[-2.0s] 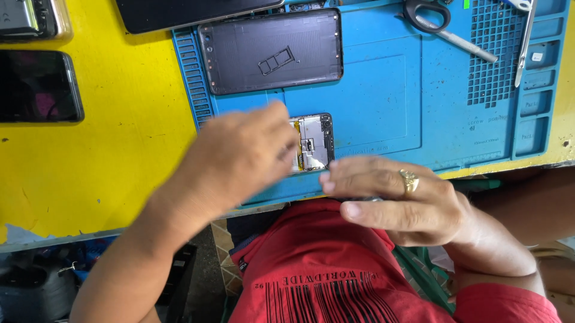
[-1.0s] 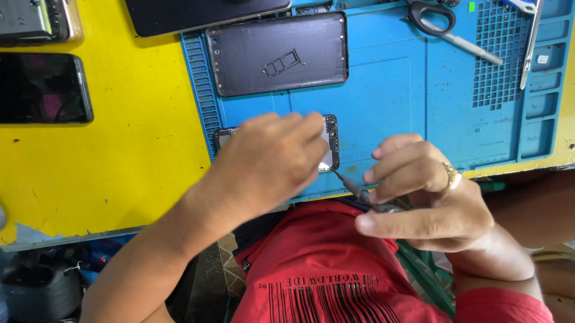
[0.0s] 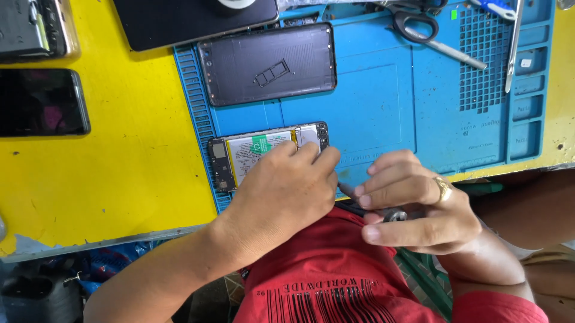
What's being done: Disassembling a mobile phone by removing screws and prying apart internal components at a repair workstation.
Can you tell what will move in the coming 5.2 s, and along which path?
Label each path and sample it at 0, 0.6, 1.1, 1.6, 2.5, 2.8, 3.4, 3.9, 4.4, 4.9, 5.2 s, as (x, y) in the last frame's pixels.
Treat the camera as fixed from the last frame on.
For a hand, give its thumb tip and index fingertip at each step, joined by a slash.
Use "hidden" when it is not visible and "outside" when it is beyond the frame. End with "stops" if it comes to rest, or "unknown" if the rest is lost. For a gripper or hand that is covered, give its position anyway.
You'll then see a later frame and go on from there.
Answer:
gray precision screwdriver: (363, 199) (415, 130) (334, 163) (323, 156) (324, 156) (322, 167) (316, 165) (309, 159) (302, 153) (331, 173) (341, 163)
left hand: (324, 175)/(315, 194) (325, 167)/(322, 184) (272, 54)/(264, 39) (261, 68)/(247, 70) (264, 82)/(249, 84) (266, 83)/(249, 83) (273, 95)/(255, 94) (281, 109)/(265, 108) (293, 136)/(279, 134) (298, 153)/(297, 161) (295, 150)/(297, 166)
right hand: (366, 227)/(365, 231) (422, 133)/(450, 118) (338, 168)/(352, 152) (336, 163)/(346, 146) (339, 162)/(346, 148) (318, 190)/(316, 178) (309, 207)/(303, 187) (334, 177)/(306, 159) (321, 185)/(307, 173) (325, 211)/(323, 182) (363, 178)/(363, 173)

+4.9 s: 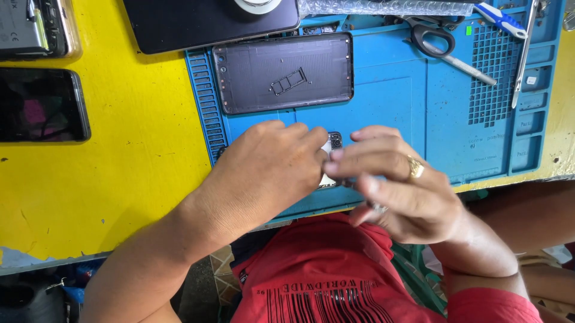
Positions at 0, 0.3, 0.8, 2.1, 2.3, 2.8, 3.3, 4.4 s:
opened phone with exposed battery: (281, 166) (282, 165) (280, 167) (280, 167) (280, 167) (280, 167) (280, 167) (291, 177)
gray precision screwdriver: (358, 192) (367, 180) (394, 177) (353, 155) (344, 148) (349, 149) (349, 148) (376, 171)
left hand: (311, 164)/(310, 172) (308, 161)/(310, 177) (303, 153)/(308, 166) (266, 66)/(264, 68) (266, 70)/(265, 78) (301, 150)/(298, 141) (300, 148)/(295, 144) (310, 155)/(300, 148)
right hand: (349, 229)/(353, 203) (386, 195)/(395, 195) (419, 182)/(438, 181) (377, 156)/(387, 151) (364, 157)/(373, 139) (373, 155)/(388, 138) (366, 154)/(375, 139) (374, 199)/(335, 199)

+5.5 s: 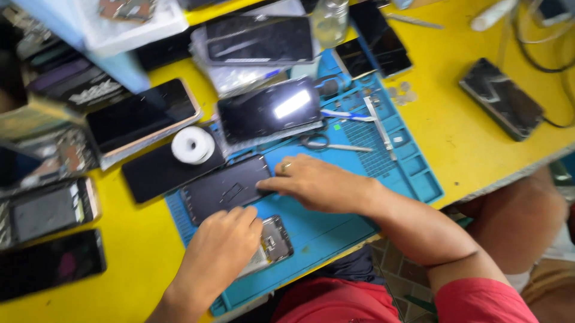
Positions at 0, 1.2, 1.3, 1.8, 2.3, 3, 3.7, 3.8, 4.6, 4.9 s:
opened phone with exposed battery: (253, 249) (246, 243) (246, 242) (248, 241) (252, 249) (244, 228) (227, 227) (229, 247) (281, 246) (280, 245)
gray precision screwdriver: hidden (270, 212) (271, 211) (277, 204) (279, 183) (296, 151) (285, 195) (299, 172) (297, 203) (295, 201)
metal motherboard shield plate: (276, 239) (276, 239) (276, 239) (276, 239) (276, 239) (253, 198) hidden hidden (265, 220) (269, 217)
left hand: (246, 230)/(251, 236) (264, 246)/(252, 219) (260, 232)/(258, 217) (265, 234)/(262, 217) (263, 275)/(233, 239) (262, 256)/(226, 207) (204, 237)/(234, 214) (217, 253)/(220, 232) (267, 285)/(260, 260) (257, 240)/(252, 221)
right hand: (286, 185)/(259, 184) (282, 206)/(262, 201) (282, 206)/(260, 205) (283, 202)/(261, 210) (282, 179)/(267, 166) (302, 168)/(276, 154) (265, 206)/(250, 183) (276, 185)/(266, 166) (287, 215)/(280, 202) (287, 215)/(277, 199)

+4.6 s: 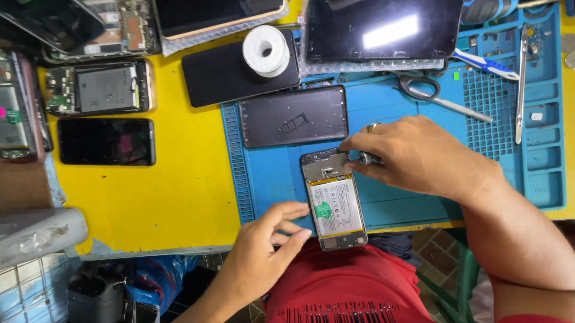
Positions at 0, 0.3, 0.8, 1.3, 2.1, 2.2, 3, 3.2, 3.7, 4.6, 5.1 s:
opened phone with exposed battery: (333, 199) (334, 198) (336, 198) (337, 199) (333, 195) (333, 195) (333, 195) (333, 195) (336, 202) (344, 149) (350, 164)
gray precision screwdriver: (368, 158) (366, 155) (364, 160) (357, 162) (383, 123) (392, 110) (397, 99) (408, 92) (408, 116) stops
metal motherboard shield plate: (324, 166) (329, 163) (333, 163) (332, 163) (310, 123) (288, 109) (273, 117) stops
left hand: (308, 234)/(306, 206) (310, 185)/(311, 162) (309, 166)/(315, 156) (312, 169)/(310, 184) (293, 128)/(297, 120) (273, 115)/(279, 101) (298, 150)/(292, 161) (310, 160)/(301, 164) (345, 259)/(337, 227) (338, 170)/(359, 123) (332, 186)/(354, 132)
right hand: (352, 168)/(347, 151) (351, 168)/(345, 146) (361, 176)/(355, 157) (352, 181)/(345, 159) (352, 136)/(352, 110) (360, 121)/(363, 98) (383, 103)/(377, 85) (400, 103)/(394, 77) (355, 174)/(386, 178) (359, 153)/(345, 137) (365, 165)/(344, 154)

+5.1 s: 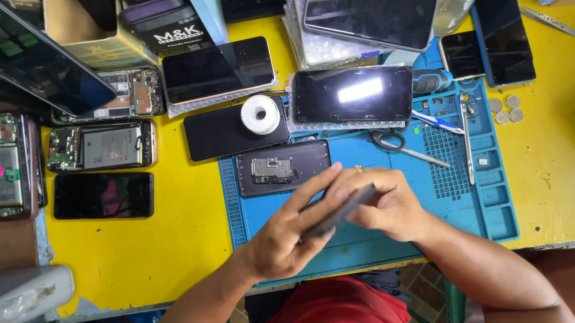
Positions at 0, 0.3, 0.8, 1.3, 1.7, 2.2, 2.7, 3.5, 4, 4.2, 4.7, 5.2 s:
opened phone with exposed battery: (340, 212) (294, 178) (254, 155) (259, 169) (286, 194) (299, 204) (315, 199) (319, 197) (307, 204) (303, 209) (313, 214) (313, 212)
gray precision screwdriver: (383, 167) (383, 167) (382, 246) (379, 169) (386, 167) (406, 162) stops
left hand: (327, 233)/(341, 187) (299, 192)/(308, 154) (252, 167)/(266, 129) (220, 157)/(267, 140) (259, 181)/(312, 171) (277, 205)/(316, 161) (323, 253)/(305, 160) (329, 250)/(305, 159) (311, 239)/(303, 154) (293, 214)/(331, 187) (297, 217)/(335, 174) (311, 220)/(319, 156)
right hand: (353, 215)/(334, 204) (362, 176)/(356, 156) (383, 251)/(379, 238) (371, 173)/(374, 167) (312, 177)/(303, 172) (330, 172)/(326, 174) (322, 195)/(323, 194) (320, 199)/(322, 193) (320, 191)/(317, 191) (324, 193)/(324, 183) (326, 202)/(325, 188) (326, 206)/(327, 189)

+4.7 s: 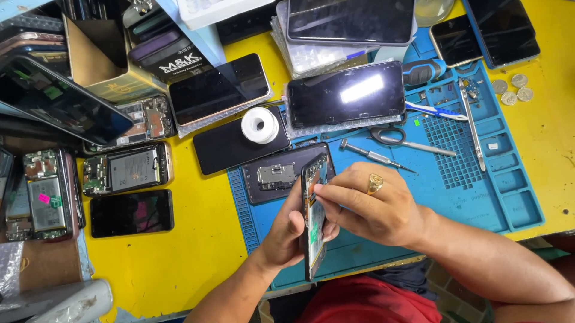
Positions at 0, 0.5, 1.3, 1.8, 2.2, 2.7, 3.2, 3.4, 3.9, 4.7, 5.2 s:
opened phone with exposed battery: (314, 215) (316, 213) (305, 218) (302, 226) (301, 223) (295, 221) (292, 220) (291, 218) (246, 175) (251, 173) (260, 186)
flat metal pry tool: (473, 127) (473, 127) (473, 127) (473, 127) (473, 127) (473, 127) (473, 127) (473, 127) (473, 127) (473, 127) (496, 154)
left hand: (294, 218)/(332, 175) (306, 220)/(317, 159) (278, 203)/(334, 199) (275, 222)/(334, 190) (277, 227)/(330, 200) (270, 223)/(327, 195) (259, 216)/(328, 197) (258, 210)/(331, 188) (207, 177)/(265, 143) (254, 182)/(263, 144) (263, 205)/(286, 167)
right hand: (321, 202)/(317, 188) (320, 206)/(319, 190) (342, 179)/(337, 169) (326, 203)/(318, 173) (322, 209)/(313, 179) (327, 205)/(306, 170) (329, 205)/(304, 170) (329, 198)/(307, 166) (424, 80)/(419, 85) (470, 139)/(476, 136) (464, 160)/(480, 143)

